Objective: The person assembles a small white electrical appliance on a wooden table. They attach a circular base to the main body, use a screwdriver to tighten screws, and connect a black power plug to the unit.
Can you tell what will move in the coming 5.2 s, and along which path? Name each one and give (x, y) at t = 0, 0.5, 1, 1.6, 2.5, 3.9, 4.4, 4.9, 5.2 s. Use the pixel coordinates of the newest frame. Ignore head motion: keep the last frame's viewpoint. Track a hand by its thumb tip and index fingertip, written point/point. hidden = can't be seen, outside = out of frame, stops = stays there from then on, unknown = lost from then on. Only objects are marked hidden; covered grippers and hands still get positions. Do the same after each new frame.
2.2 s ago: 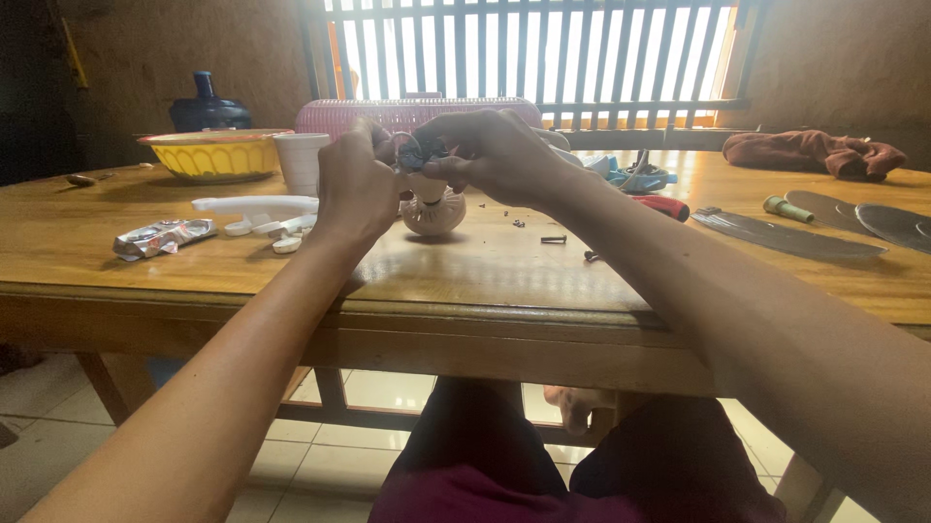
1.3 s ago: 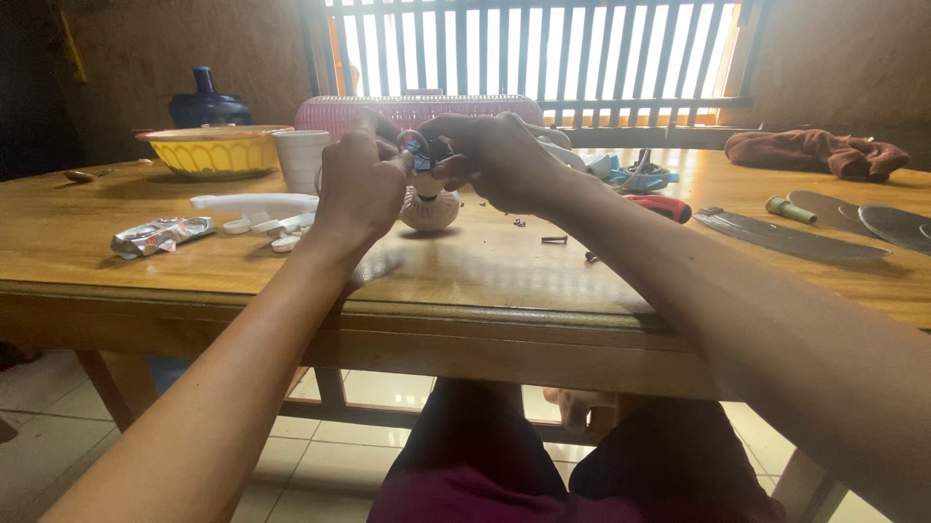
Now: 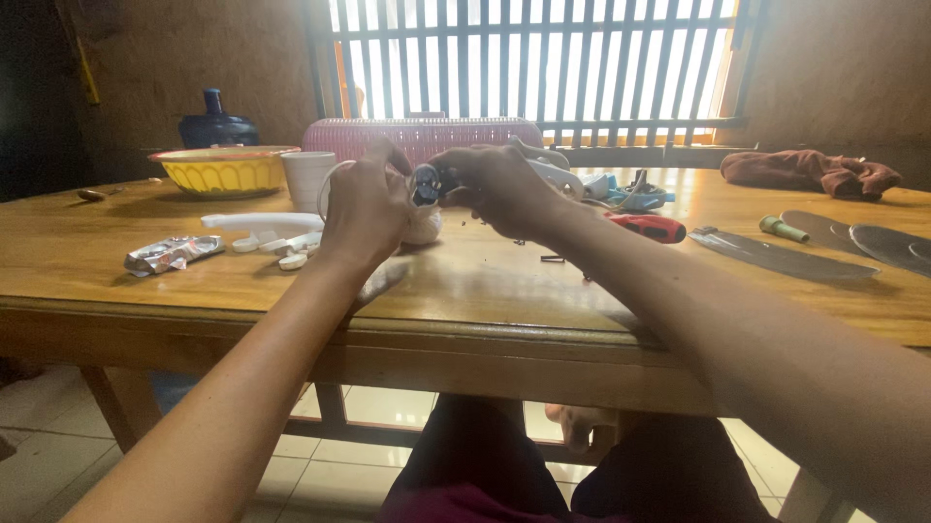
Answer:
left hand: (400, 175)/(406, 174) (427, 189)/(419, 176) (415, 174)/(413, 178) (422, 155)/(415, 165) (417, 171)/(406, 168) (396, 155)/(404, 168) (385, 155)/(398, 158) (380, 147)/(387, 145) (405, 197)/(401, 156)
right hand: (436, 200)/(429, 176) (440, 202)/(428, 167) (443, 201)/(430, 160) (434, 186)/(418, 143) (428, 182)/(424, 122) (422, 185)/(411, 161) (419, 193)/(407, 167) (422, 193)/(413, 168) (420, 188)/(418, 164)

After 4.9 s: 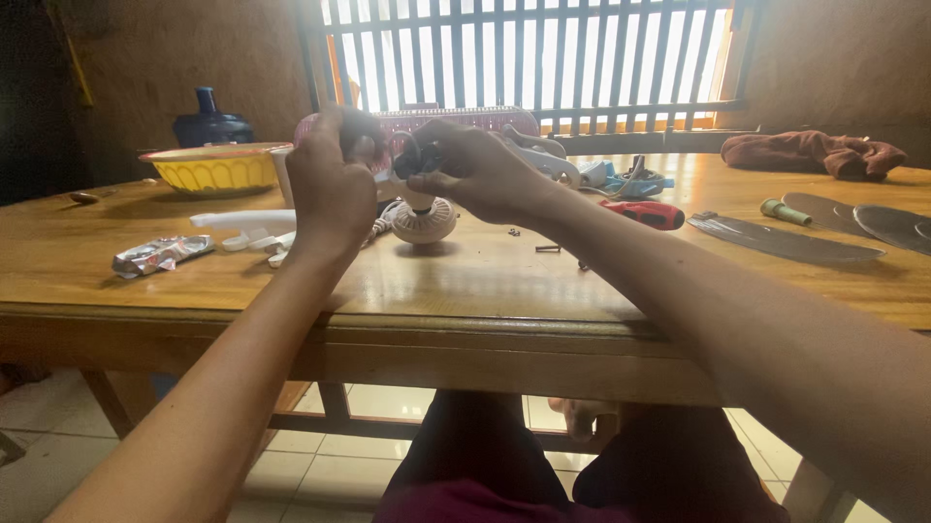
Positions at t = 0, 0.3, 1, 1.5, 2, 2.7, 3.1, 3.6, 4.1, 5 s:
left hand: (367, 139)/(374, 136) (395, 190)/(390, 148) (401, 205)/(401, 194) (414, 205)/(407, 192) (413, 203)/(403, 201) (410, 176)/(425, 212) (406, 187)/(428, 191) (421, 191)/(430, 173) (418, 197)/(435, 185) (414, 195)/(438, 198)
right hand: (411, 184)/(402, 159) (410, 179)/(407, 155) (413, 175)/(408, 155) (411, 169)/(402, 170) (412, 174)/(406, 142) (425, 179)/(410, 159) (434, 184)/(429, 162) (429, 183)/(426, 178) (437, 187)/(439, 182) (436, 180)/(423, 172)

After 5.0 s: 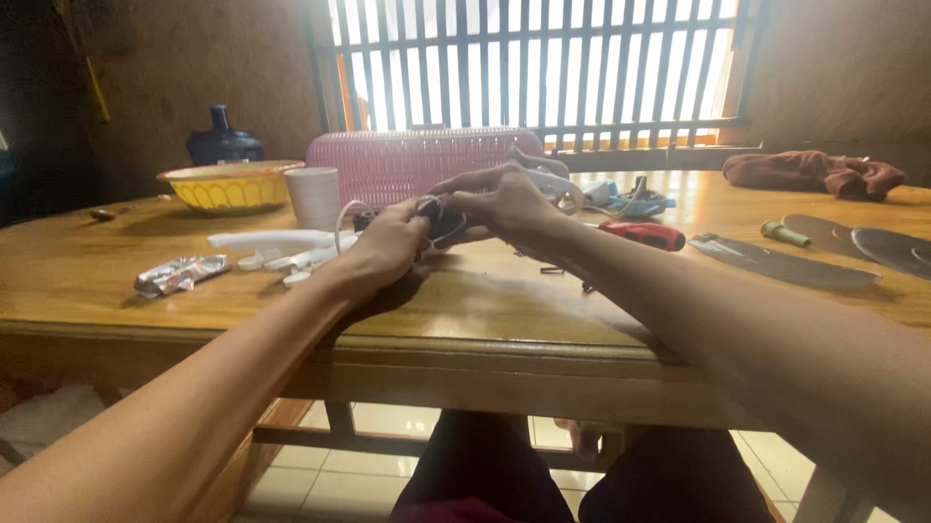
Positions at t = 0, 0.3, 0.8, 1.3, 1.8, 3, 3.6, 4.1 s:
white fan motor body with cord: (436, 221) (439, 217) (434, 215) (432, 212) (436, 214) (434, 216) (427, 203) (429, 205)
left hand: (423, 216)/(447, 218) (434, 217)/(448, 217) (436, 211)/(444, 211) (435, 215)/(414, 196) (434, 208)/(445, 220) (429, 200)/(427, 203) (446, 215)/(431, 177) (434, 206)/(440, 181)

